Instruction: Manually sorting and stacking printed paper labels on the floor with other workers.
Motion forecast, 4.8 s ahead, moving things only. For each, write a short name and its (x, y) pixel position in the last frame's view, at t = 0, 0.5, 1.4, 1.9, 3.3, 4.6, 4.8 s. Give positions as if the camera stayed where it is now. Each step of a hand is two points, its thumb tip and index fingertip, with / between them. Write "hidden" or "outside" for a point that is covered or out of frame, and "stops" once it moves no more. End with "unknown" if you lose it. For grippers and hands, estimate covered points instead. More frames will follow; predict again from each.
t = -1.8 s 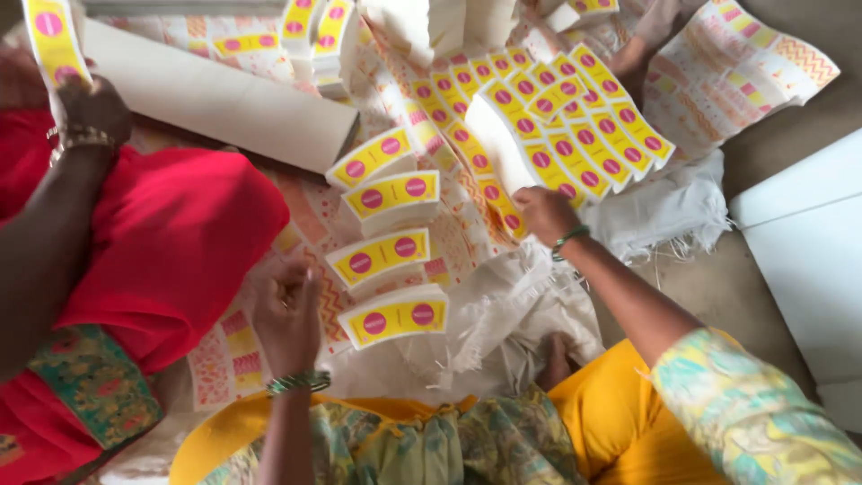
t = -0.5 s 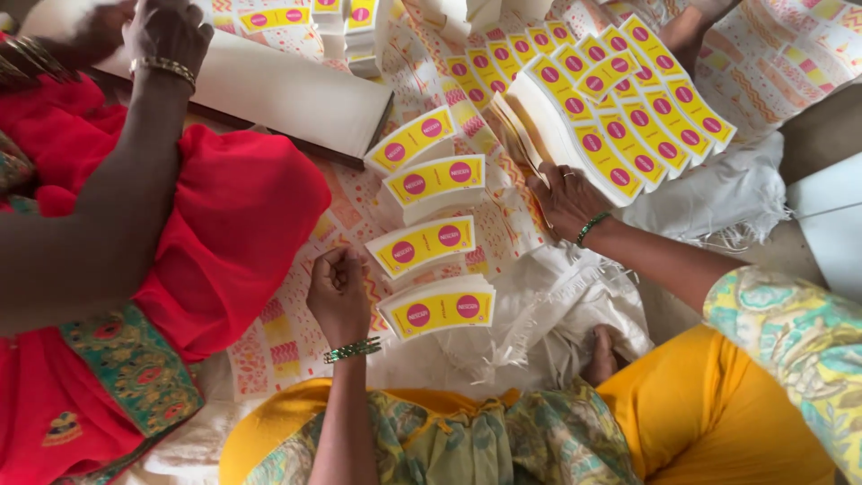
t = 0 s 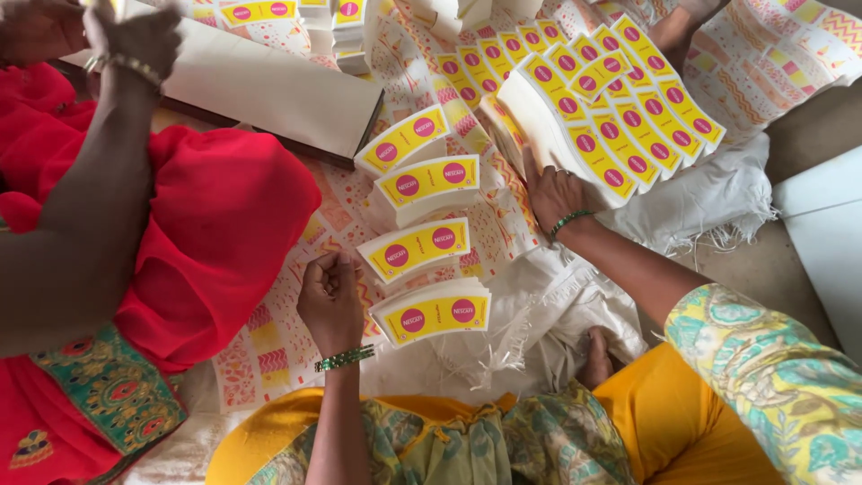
bundle of yellow printed paper labels: (509, 133) (514, 127) (605, 308) (658, 437) (502, 353) (496, 392) (505, 398)
left hand: (345, 258)/(346, 258) (350, 260)/(350, 261) (520, 260)/(597, 285) (635, 439)/(642, 425) (465, 315)/(490, 315) (477, 401)/(444, 370) (480, 409)/(447, 377)
right hand: (539, 188)/(529, 151) (543, 157)/(546, 150) (733, 321)/(683, 287) (761, 478)/(736, 418) (522, 344)/(512, 330) (526, 403)/(514, 357) (533, 409)/(530, 360)

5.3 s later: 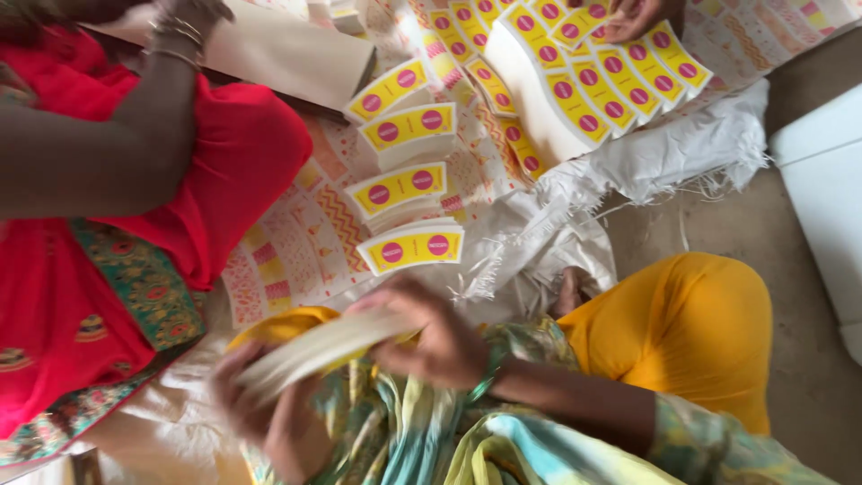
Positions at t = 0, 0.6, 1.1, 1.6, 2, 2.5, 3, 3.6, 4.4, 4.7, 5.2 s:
bundle of yellow printed paper labels: (323, 349) (303, 397) (285, 405) (305, 432) (291, 422) (407, 213) (390, 78) (398, 99) stops
stack of yellow printed paper labels: (415, 248) (415, 248) (415, 248) (415, 248) (415, 248) (415, 248) (415, 248) (415, 248) (429, 264) (428, 259) (430, 256)
left hand: (309, 371)/(257, 350) (203, 429)/(224, 407) (173, 455)/(239, 423) outside/(238, 443) (196, 434)/(242, 402) (367, 226)/(350, 216) (329, 161)/(333, 164) (350, 171)/(348, 173) (385, 256)/(369, 260) (396, 255)/(367, 255) (402, 254)/(374, 245)
right hand: (382, 350)/(364, 307) (336, 399)/(305, 344) (333, 409)/(293, 364) (352, 414)/(325, 384) (359, 403)/(328, 375) (426, 205)/(431, 189) (405, 49)/(412, 41) (458, 97)/(469, 88) (474, 251)/(483, 238) (471, 250)/(477, 243) (456, 267)/(456, 247)

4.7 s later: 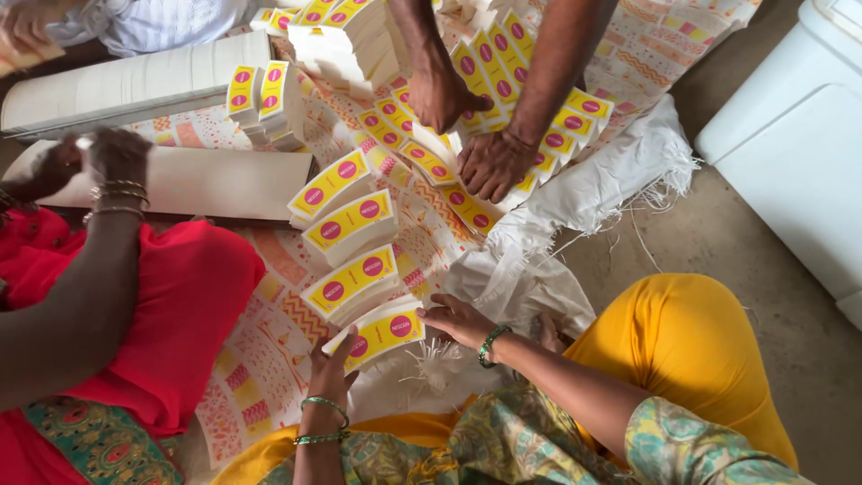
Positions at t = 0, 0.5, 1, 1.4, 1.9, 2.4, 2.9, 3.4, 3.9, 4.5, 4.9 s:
stack of yellow printed paper labels: (379, 334) (379, 332) (377, 332) (381, 328) (372, 336) (369, 336) (356, 338) (352, 333) (352, 332) (355, 329) (364, 333)
left hand: (350, 333)/(326, 337) (355, 332)/(330, 325) (353, 333)/(328, 333) (358, 333)/(335, 330) (353, 332)/(330, 324) (353, 330)/(321, 329) (310, 328)/(299, 328) (297, 335)/(302, 334) (300, 335)/(308, 334) (293, 333)/(310, 333) (310, 334)/(320, 341)
right hand: (423, 313)/(433, 301) (409, 335)/(411, 310) (411, 319)/(409, 307) (414, 317)/(411, 301) (413, 312)/(414, 300) (401, 330)/(402, 299) (400, 295)/(396, 288) (403, 282)/(390, 289) (402, 283)/(383, 297) (405, 293)/(394, 299) (407, 301)/(402, 302)

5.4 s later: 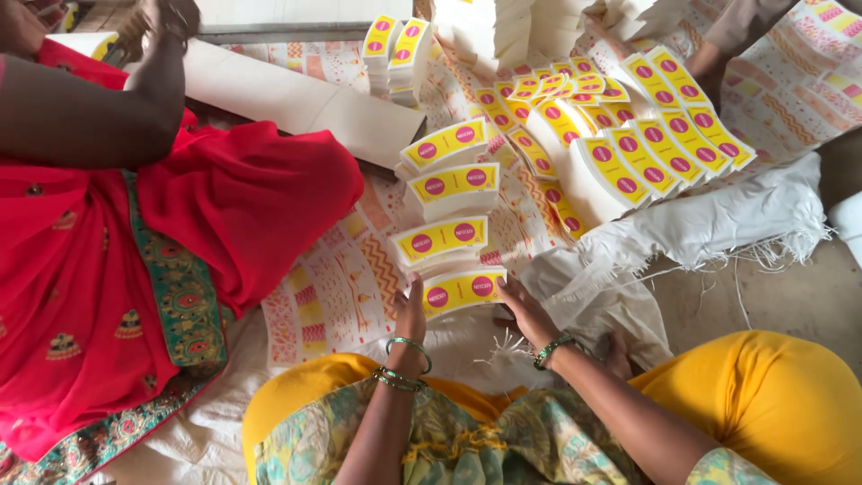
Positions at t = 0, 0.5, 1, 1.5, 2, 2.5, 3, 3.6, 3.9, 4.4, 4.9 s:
left hand: (415, 277)/(398, 288) (417, 284)/(404, 281) (416, 273)/(407, 282) (418, 270)/(409, 280) (398, 264)/(398, 268) (408, 273)/(404, 271) (446, 308)/(408, 285) (440, 306)/(400, 284) (432, 293)/(398, 284) stops
right hand: (501, 283)/(498, 273) (492, 300)/(496, 269) (491, 284)/(489, 272) (493, 283)/(492, 267) (507, 265)/(500, 268) (509, 269)/(499, 272) (500, 295)/(497, 267) (481, 300)/(489, 273) (495, 294)/(493, 248) (585, 246)/(545, 196) (538, 276)/(520, 195)

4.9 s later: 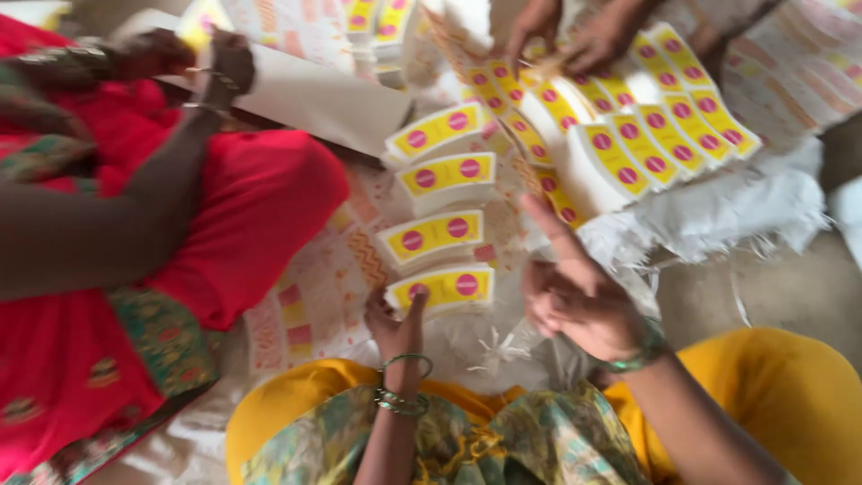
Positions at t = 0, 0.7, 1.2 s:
left hand: (422, 290)/(383, 283) (440, 292)/(387, 282) (436, 295)/(382, 284)
right hand: (546, 301)/(524, 199) (582, 216)/(587, 199) (615, 201)/(632, 170)

